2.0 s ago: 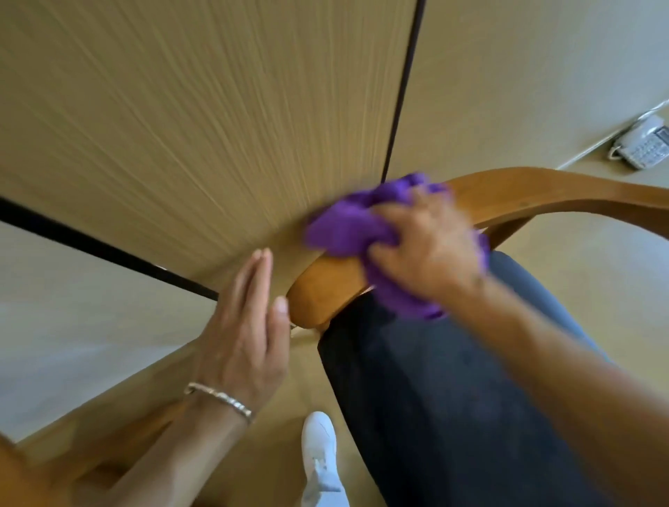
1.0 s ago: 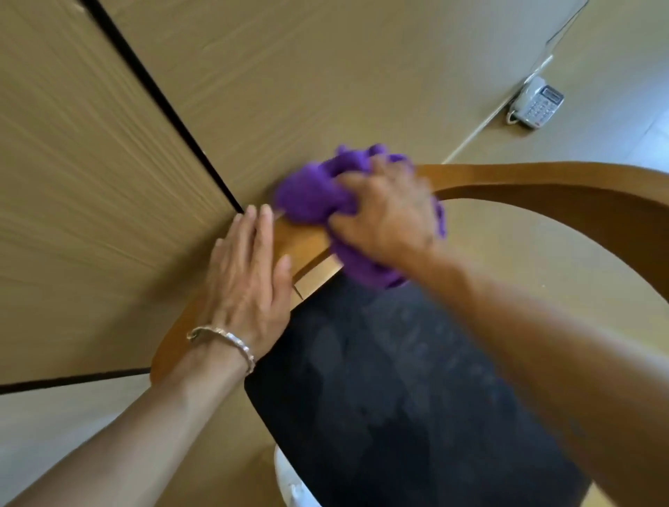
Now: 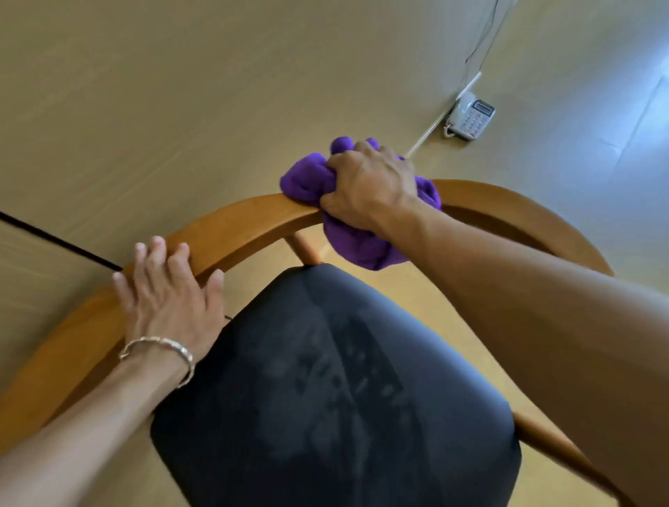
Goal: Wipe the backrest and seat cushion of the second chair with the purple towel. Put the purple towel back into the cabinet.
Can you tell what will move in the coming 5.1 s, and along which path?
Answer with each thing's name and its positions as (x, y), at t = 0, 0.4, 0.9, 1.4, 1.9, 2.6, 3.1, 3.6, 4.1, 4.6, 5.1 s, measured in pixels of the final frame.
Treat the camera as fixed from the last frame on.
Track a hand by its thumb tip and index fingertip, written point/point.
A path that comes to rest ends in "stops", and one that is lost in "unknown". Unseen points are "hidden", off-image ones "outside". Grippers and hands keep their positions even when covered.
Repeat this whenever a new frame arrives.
purple towel: (358, 204) (588, 225) (408, 192) (523, 228) (636, 456) outside outside outside hidden hidden hidden
left hand: (215, 271)/(179, 247) (396, 242)/(368, 191) (379, 289)/(357, 234) (486, 350)/(470, 279) outside/(535, 495) outside outside unknown
right hand: (328, 184)/(331, 168) (546, 223)/(530, 207) (379, 182)/(366, 167) (508, 218)/(496, 185) (605, 447)/(636, 404) outside outside unknown

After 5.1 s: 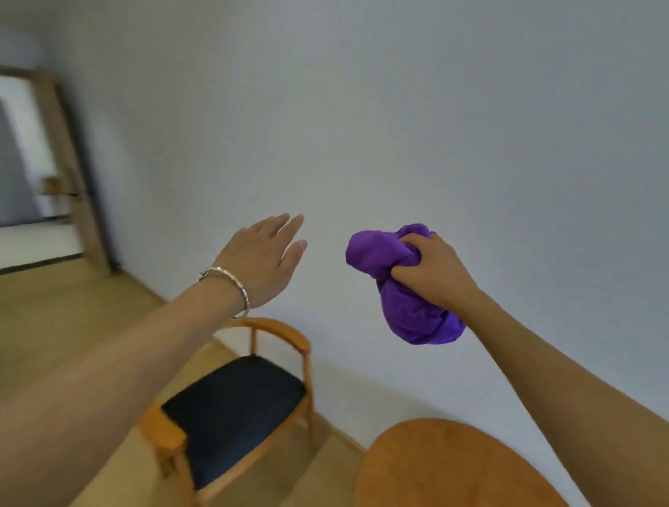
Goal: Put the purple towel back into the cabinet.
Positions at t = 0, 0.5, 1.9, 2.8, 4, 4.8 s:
purple towel: (405, 282) (135, 280) outside outside outside outside
left hand: (301, 237)/(298, 212) outside outside outside outside outside
right hand: (395, 268)/(388, 254) (119, 274)/(105, 263) outside outside outside outside

